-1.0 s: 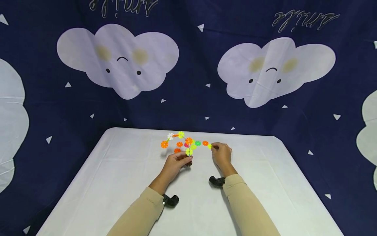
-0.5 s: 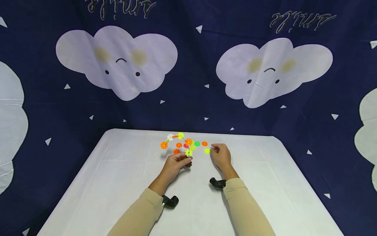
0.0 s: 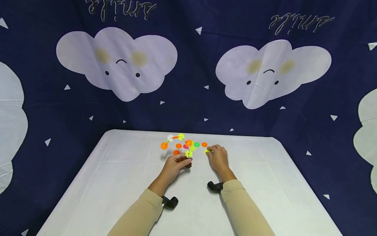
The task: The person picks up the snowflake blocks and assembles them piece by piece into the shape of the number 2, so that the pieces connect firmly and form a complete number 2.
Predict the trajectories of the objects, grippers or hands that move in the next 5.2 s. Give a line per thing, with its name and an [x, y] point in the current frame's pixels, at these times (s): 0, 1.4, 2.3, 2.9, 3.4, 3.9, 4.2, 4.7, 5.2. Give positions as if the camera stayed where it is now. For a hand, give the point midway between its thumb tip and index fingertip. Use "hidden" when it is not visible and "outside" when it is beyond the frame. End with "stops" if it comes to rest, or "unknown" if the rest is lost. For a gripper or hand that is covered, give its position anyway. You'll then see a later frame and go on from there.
multicolored snowflake block chain: [188, 143] [176, 140] [174, 139] [176, 140] [177, 140] [179, 139] [181, 140] [181, 138] [175, 136]
yellow snowflake block: [207, 151] [189, 165] [190, 162] [190, 162] [189, 163] [188, 164] [188, 165] [186, 164] [179, 163]
left hand: [192, 159] [186, 154] [184, 152] [186, 153] [187, 154] [188, 154] [188, 155] [186, 154] [180, 150]
right hand: [207, 151] [190, 167] [192, 164] [192, 165] [191, 166] stops

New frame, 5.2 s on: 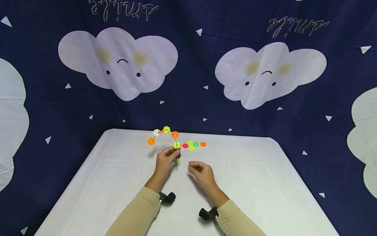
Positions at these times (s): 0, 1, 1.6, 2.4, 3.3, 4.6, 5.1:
orange snowflake block: [203, 144] [203, 144] [203, 144] [204, 145] [209, 145] [184, 163] [184, 163]
right hand: [189, 166] [204, 150] [203, 143] [204, 144] [209, 146] [185, 165] [185, 165]

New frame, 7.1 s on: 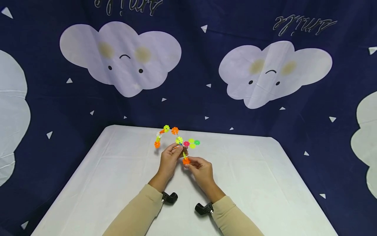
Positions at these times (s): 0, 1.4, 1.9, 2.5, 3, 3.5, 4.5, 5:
multicolored snowflake block chain: [175, 131] [186, 126] [182, 121] [171, 118] [174, 119] [178, 120] [185, 124] [188, 127]
yellow snowflake block: [185, 155] [188, 152] [181, 146] [174, 143] [176, 144] [178, 146] [184, 150] [185, 152]
orange snowflake block: [186, 161] [189, 158] [181, 153] hidden hidden hidden [183, 156] [185, 157]
orange snowflake block: [178, 150] [178, 150] [178, 150] [178, 150] [177, 150] [179, 152] [192, 152] [190, 155]
left hand: [183, 146] [189, 153] [181, 146] [176, 143] [177, 145] [180, 146] [184, 151] [186, 153]
right hand: [187, 163] [190, 160] [189, 160] [178, 155] [177, 150] [179, 155] [194, 154] [193, 157]

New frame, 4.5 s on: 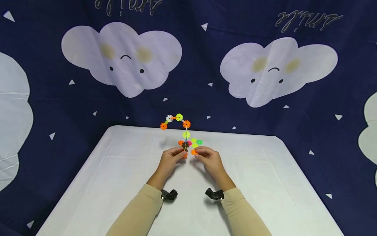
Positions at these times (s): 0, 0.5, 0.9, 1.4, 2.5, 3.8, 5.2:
multicolored snowflake block chain: [187, 124] [190, 127] [192, 128] [194, 130] [197, 133] [208, 144] [200, 134]
yellow snowflake block: [186, 150] [187, 152] [188, 153] [190, 155] [191, 157] [193, 163] [190, 157]
orange snowflake block: [185, 155] [187, 157] [187, 157] [187, 158] [189, 161] [191, 165] [187, 159]
orange snowflake block: [194, 152] [192, 155] [192, 156] [192, 158] [193, 161] [194, 167] [193, 159]
left hand: [186, 151] [188, 152] [189, 154] [191, 157] [191, 160] [193, 165] [192, 159]
right hand: [196, 154] [195, 156] [194, 157] [195, 159] [196, 162] [197, 168] [197, 158]

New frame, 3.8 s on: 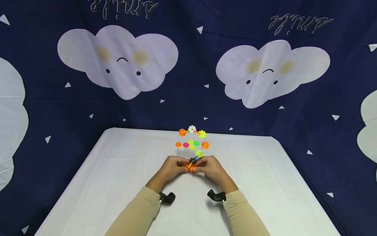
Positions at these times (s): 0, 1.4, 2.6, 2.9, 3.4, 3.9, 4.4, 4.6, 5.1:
multicolored snowflake block chain: [205, 145] [197, 135] [196, 133] [196, 133] stops
yellow snowflake block: [190, 165] [187, 158] stops
orange snowflake block: [188, 167] [184, 160] stops
orange snowflake block: [191, 168] [190, 160] stops
green snowflake block: [196, 143] [196, 143] [199, 152] [199, 154] [200, 160] [201, 156] [199, 157] [198, 157] [195, 158]
left hand: [190, 166] [189, 160] stops
right hand: [194, 169] [194, 159] [196, 146] [196, 153] [199, 160] [201, 157] [200, 158] [199, 158] [197, 160]

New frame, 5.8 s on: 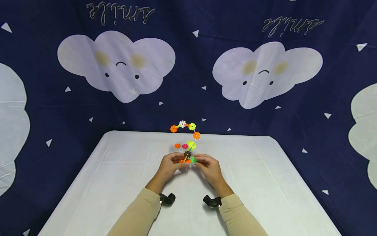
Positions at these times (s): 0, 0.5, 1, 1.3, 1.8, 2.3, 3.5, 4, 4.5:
multicolored snowflake block chain: [196, 136] [198, 137] [200, 138] [197, 135] [191, 131] [189, 130] [189, 130] [191, 131] [194, 133]
green snowflake block: [193, 160] [192, 160] [192, 161] [192, 158] [189, 154] [188, 153] [188, 153] [189, 155] [191, 157]
yellow snowflake block: [191, 149] [191, 149] [191, 149] [191, 149] [191, 149] [191, 149] [193, 149] [200, 153] [198, 155]
right hand: [195, 161] [195, 163] [194, 163] [196, 160] [198, 157] [193, 151] [194, 150] [200, 155] [199, 157]

